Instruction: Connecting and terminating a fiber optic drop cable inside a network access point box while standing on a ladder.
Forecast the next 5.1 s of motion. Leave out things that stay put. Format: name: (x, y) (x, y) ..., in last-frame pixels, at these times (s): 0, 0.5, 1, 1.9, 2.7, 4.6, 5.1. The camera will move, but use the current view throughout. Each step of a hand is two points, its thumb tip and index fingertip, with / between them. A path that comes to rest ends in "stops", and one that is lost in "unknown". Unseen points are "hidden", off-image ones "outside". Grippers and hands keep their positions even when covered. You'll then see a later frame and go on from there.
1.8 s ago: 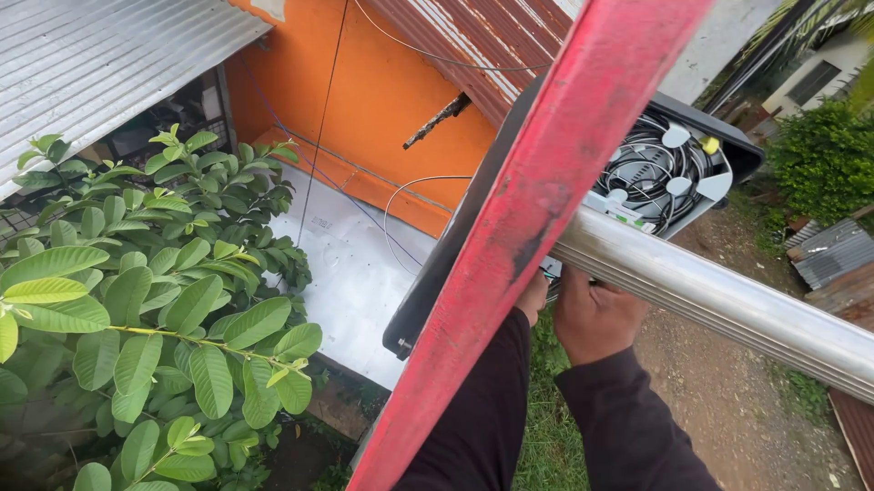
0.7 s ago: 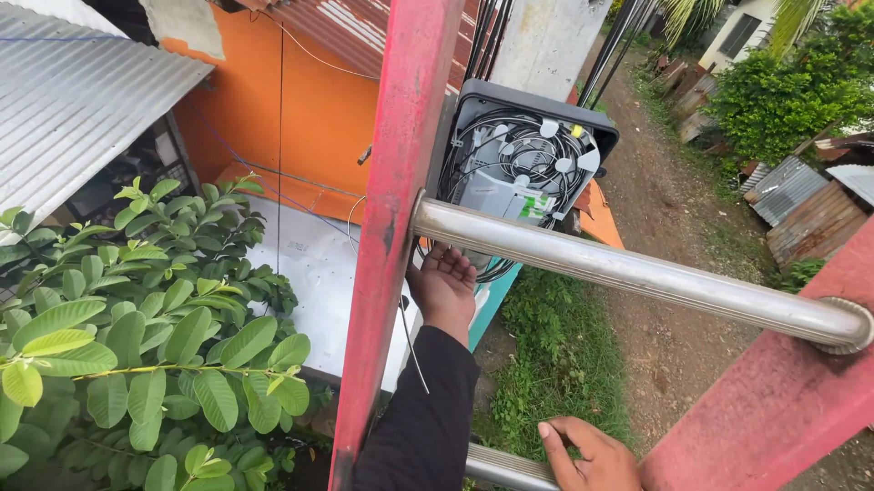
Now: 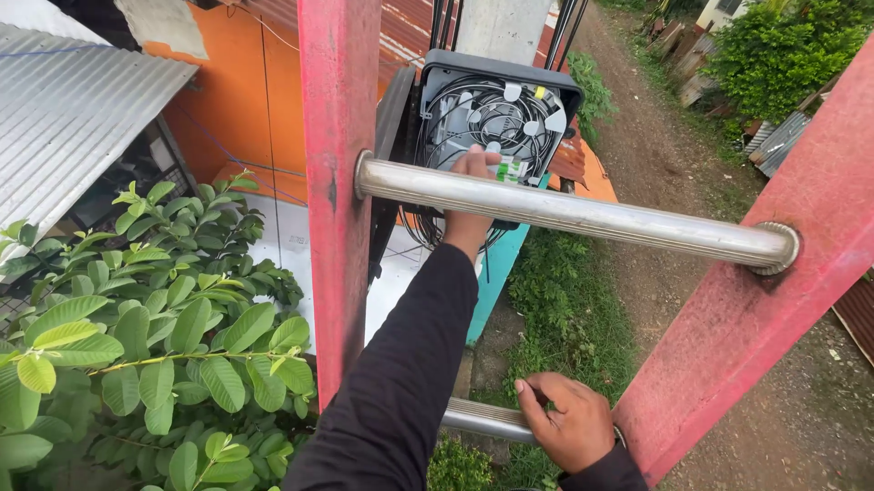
thin black fiber drop cable: (403, 254) (551, 291) (495, 283) (504, 274) (496, 290) (404, 260) (444, 312)
left hand: (479, 158)/(493, 170) (539, 275)/(544, 287) (516, 293)/(519, 302) (452, 233)/(448, 233) (556, 354)/(546, 340) (404, 355)/(399, 294) (459, 326)/(448, 302)
right hand: (521, 396)/(527, 393) (556, 383)/(558, 379) (530, 301)/(542, 290) (540, 251)/(542, 243) (564, 360)/(562, 356) unknown

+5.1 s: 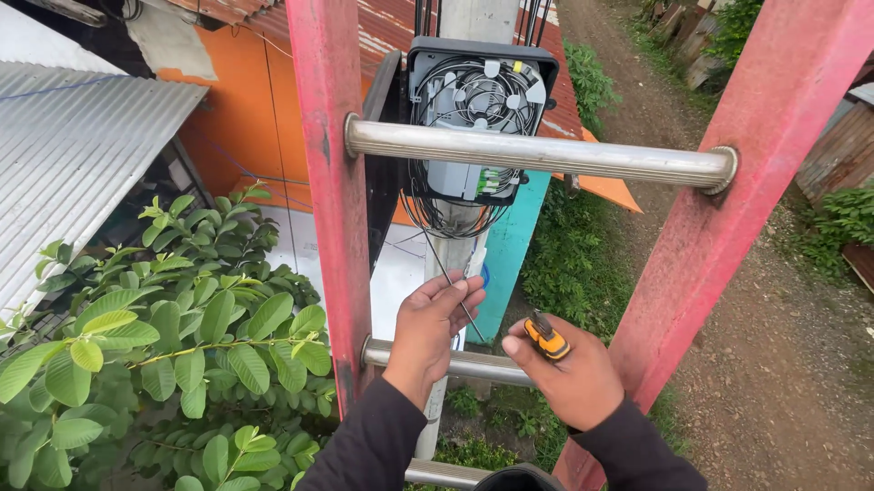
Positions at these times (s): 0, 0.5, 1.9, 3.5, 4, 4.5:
orange and black cutting pliers: (548, 340) (522, 340) (515, 383) hidden hidden hidden
left hand: (458, 285)/(449, 268) (469, 311)/(481, 305) (480, 311)/(482, 330) (464, 304)/(467, 321) (468, 304)/(472, 321) (478, 310)/(474, 329)
right hand: (514, 347)/(521, 344) (499, 341)/(498, 351) (509, 411)/(510, 399) unknown

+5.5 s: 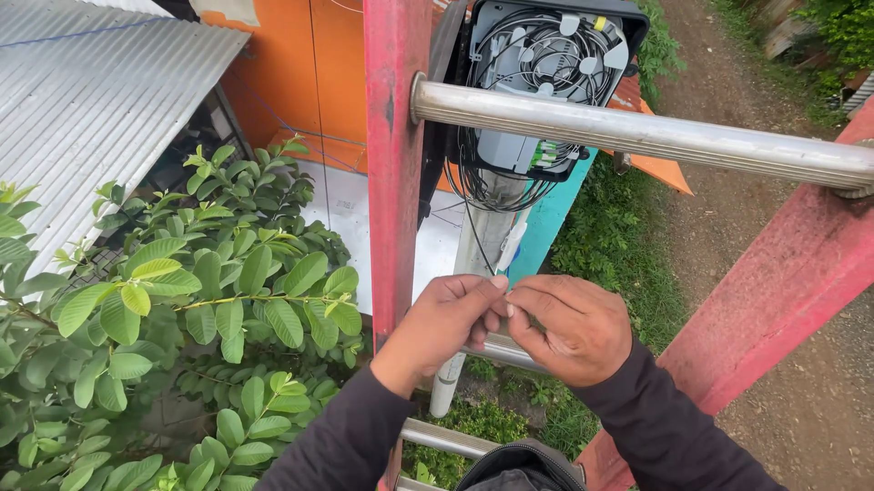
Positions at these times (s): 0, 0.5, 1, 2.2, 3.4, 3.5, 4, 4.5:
thin black fiber drop cable: (486, 262) (487, 261) (491, 268) (485, 279) (506, 234) (507, 230) (498, 248) (482, 264)
right hand: (511, 313)/(513, 296) (539, 300)/(545, 292) (536, 298)/(542, 292) (529, 293)/(535, 288) (532, 263)/(532, 250) (527, 267)/(526, 255) (520, 289)/(519, 272) (523, 297)/(528, 290)

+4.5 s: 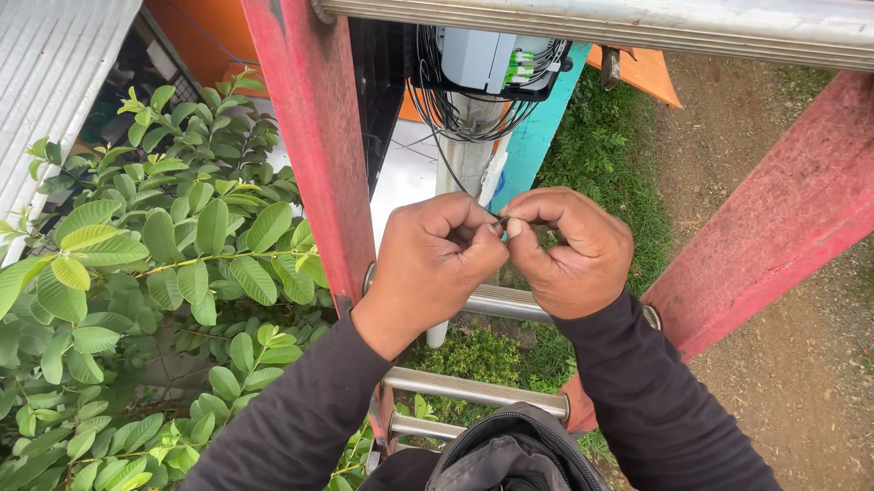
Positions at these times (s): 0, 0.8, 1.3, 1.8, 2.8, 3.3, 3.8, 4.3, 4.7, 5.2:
thin black fiber drop cable: (462, 187) (478, 176) (474, 169) (486, 160) (521, 157) (515, 182) (510, 184) (508, 184) (502, 180) (495, 178)
left hand: (495, 235)/(486, 245) (489, 223)/(483, 223) (504, 213)/(504, 188) (504, 193)/(508, 182) (517, 168)/(515, 154) (508, 187)/(506, 187) (503, 190)/(500, 191) (503, 186)/(500, 185) (504, 172)/(504, 164) (492, 161)/(487, 165)
right hand: (510, 223)/(516, 215) (505, 219)/(504, 195) (518, 201)/(518, 186) (523, 190)/(520, 183) (567, 143)/(556, 150) (528, 177)/(527, 170) (523, 177)/(518, 174) (521, 168)/(511, 173) (508, 174)/(514, 173) (512, 170)/(507, 173)

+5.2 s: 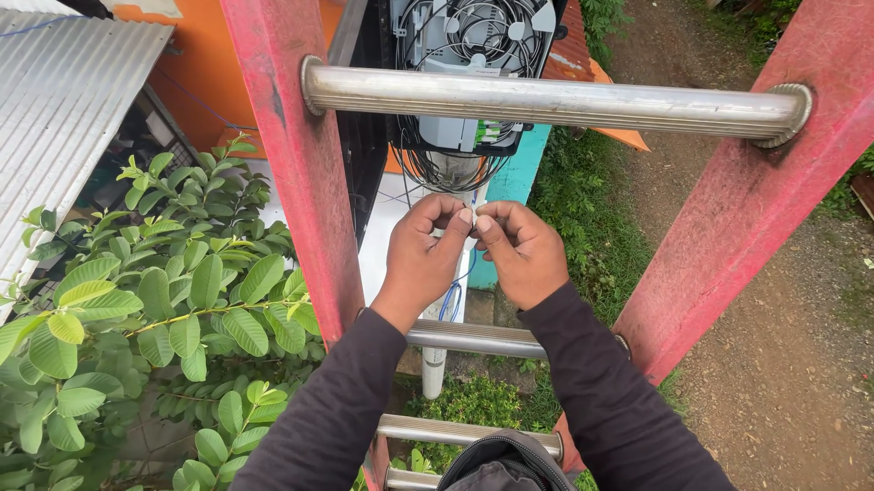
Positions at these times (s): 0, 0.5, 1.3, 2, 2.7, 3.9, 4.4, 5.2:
thin black fiber drop cable: (472, 229) (464, 225) (466, 220) (475, 213) (474, 201) (467, 219) (471, 222) (468, 233)
left hand: (468, 215)/(464, 218) (453, 203)/(454, 211) (447, 192)/(452, 204) (468, 214)/(471, 210) (466, 205)/(468, 211) (461, 208)/(466, 213) (458, 227)/(463, 231) (464, 233)/(463, 233)
right hand: (487, 221)/(484, 223) (484, 221)/(472, 227) (494, 207)/(485, 219) (500, 195)/(492, 206) (490, 204)/(484, 204) (479, 224)/(478, 216) (500, 179)/(479, 193) unknown

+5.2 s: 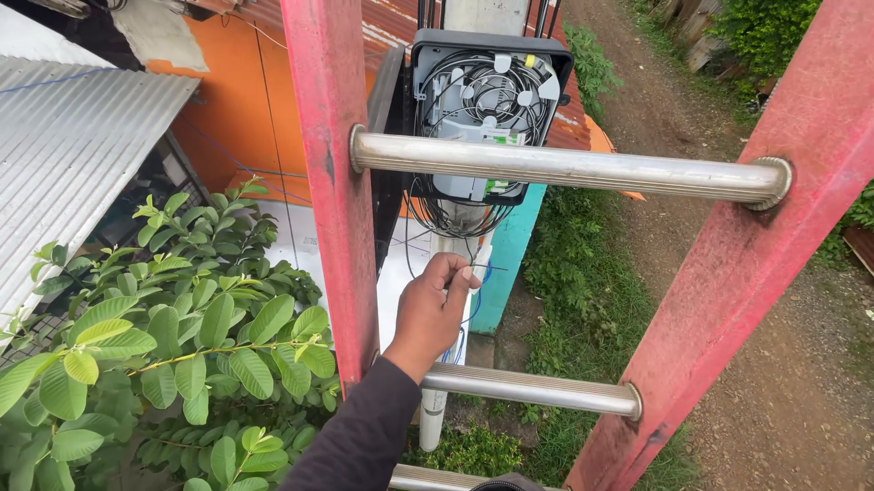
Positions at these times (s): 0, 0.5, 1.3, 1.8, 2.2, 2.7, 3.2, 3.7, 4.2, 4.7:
thin black fiber drop cable: (471, 265) (467, 250) (459, 264) (451, 255) (452, 250) (451, 250) (456, 252) stops
orange and black cutting pliers: hidden hidden (505, 282) (481, 276) (480, 274) (478, 275) (503, 269) (496, 287) (485, 283) (482, 280)
left hand: (468, 264)/(466, 265) (466, 260)/(468, 262) (452, 267)/(455, 265) (450, 262)/(453, 258) (451, 260)/(454, 256) (448, 260)/(451, 257) (451, 264)/(458, 261) stops

